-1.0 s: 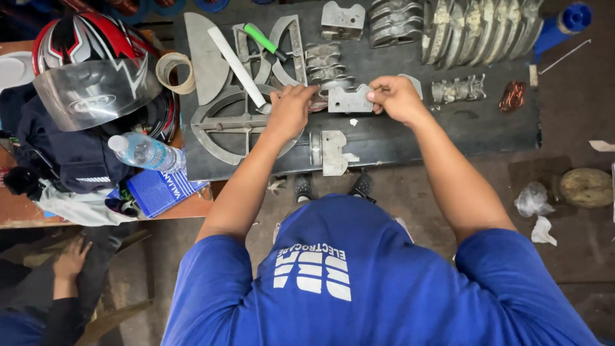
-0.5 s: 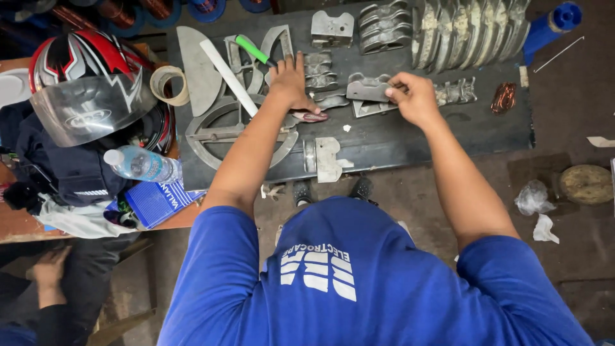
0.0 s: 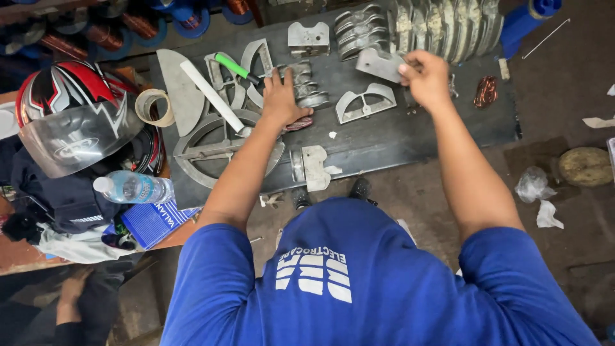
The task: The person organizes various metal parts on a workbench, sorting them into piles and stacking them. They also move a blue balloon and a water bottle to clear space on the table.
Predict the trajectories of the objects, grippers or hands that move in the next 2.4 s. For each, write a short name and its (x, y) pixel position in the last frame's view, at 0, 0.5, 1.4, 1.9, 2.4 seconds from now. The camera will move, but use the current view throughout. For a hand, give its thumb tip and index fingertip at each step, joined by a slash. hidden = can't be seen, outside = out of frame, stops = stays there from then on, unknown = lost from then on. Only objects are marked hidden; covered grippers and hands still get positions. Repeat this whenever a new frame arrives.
notched metal plate: (381, 64) (310, 27) (300, 32) (299, 33) hidden
row of small curved metal parts: (306, 86) (308, 81) (311, 94) (317, 101) (307, 96)
stack of notched metal plates: (308, 38) (308, 38) (308, 38) (301, 51) (298, 51)
left hand: (312, 112)/(289, 70) (312, 108)/(297, 68) (311, 127)/(303, 79) (317, 134)/(310, 85) (312, 105)/(287, 71)
right hand: (399, 66)/(401, 65) (330, 16)/(324, 20) (307, 39)/(313, 29) (309, 68)/(307, 38) (314, 71)/(303, 36)

